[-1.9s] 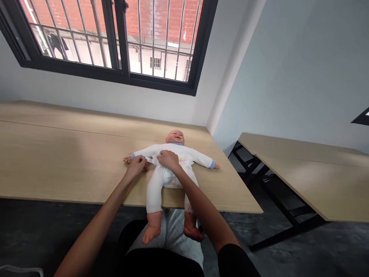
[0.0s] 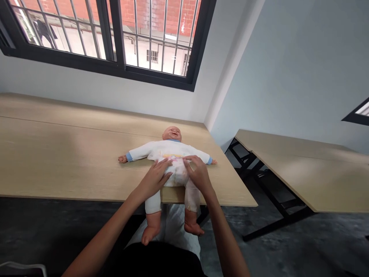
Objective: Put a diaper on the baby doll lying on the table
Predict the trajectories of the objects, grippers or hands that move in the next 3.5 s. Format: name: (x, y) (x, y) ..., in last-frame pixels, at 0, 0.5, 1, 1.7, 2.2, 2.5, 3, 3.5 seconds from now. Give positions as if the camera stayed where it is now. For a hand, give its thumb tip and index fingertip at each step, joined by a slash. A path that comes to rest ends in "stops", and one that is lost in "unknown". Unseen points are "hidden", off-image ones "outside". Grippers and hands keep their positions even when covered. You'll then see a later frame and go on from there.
left hand: (172, 174)/(175, 164) (170, 175)/(176, 166) (170, 170)/(174, 162) (162, 180)/(160, 178) (162, 180)/(161, 183) (162, 181)/(161, 184) (161, 179)/(159, 181) (168, 174)/(167, 163)
right hand: (184, 161)/(182, 160) (173, 175)/(174, 165) (176, 172)/(178, 158) (186, 184)/(188, 181) (187, 182)/(186, 184) (186, 184)/(188, 173) (180, 185)/(175, 171) (180, 176)/(182, 162)

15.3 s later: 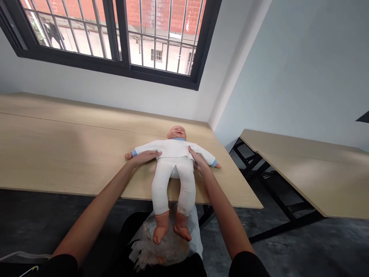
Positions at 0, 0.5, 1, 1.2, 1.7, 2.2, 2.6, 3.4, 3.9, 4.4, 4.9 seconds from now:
left hand: (163, 153)/(161, 158) (163, 163)/(161, 158) (166, 158)/(159, 158) (166, 157)/(159, 159) (163, 158)/(156, 158) (163, 178)/(162, 177) (169, 184)/(167, 180) (165, 188)/(165, 181) (170, 194)/(171, 182) (168, 238)/(163, 184) (171, 220)/(169, 189)

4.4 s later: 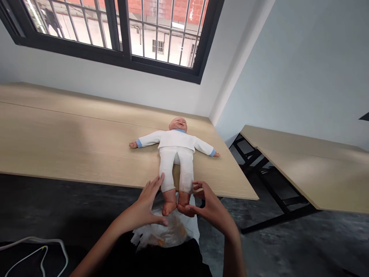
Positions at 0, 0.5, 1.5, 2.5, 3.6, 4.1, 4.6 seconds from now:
white disposable diaper: (164, 231) (164, 231) (164, 231) (157, 225) (186, 219) (184, 220) (198, 217)
left hand: (168, 223)/(164, 175) (171, 207)/(170, 179) (172, 201)/(168, 178) (145, 231)/(161, 214) (178, 206)/(183, 196) (173, 214)/(176, 209) (176, 211)/(180, 196)
right hand: (187, 207)/(191, 185) (185, 206)/(189, 175) (185, 201)/(191, 175) (174, 237)/(164, 229) (200, 155)/(200, 156) (225, 214)/(216, 233) (214, 199)/(211, 203)

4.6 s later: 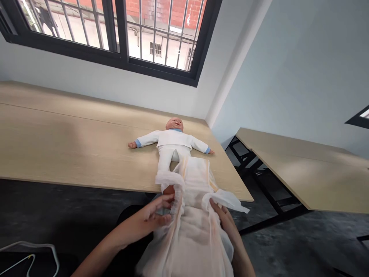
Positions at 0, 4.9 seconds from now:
white disposable diaper: (193, 219) (161, 170)
left hand: (171, 214)/(176, 199) (165, 173)/(181, 174)

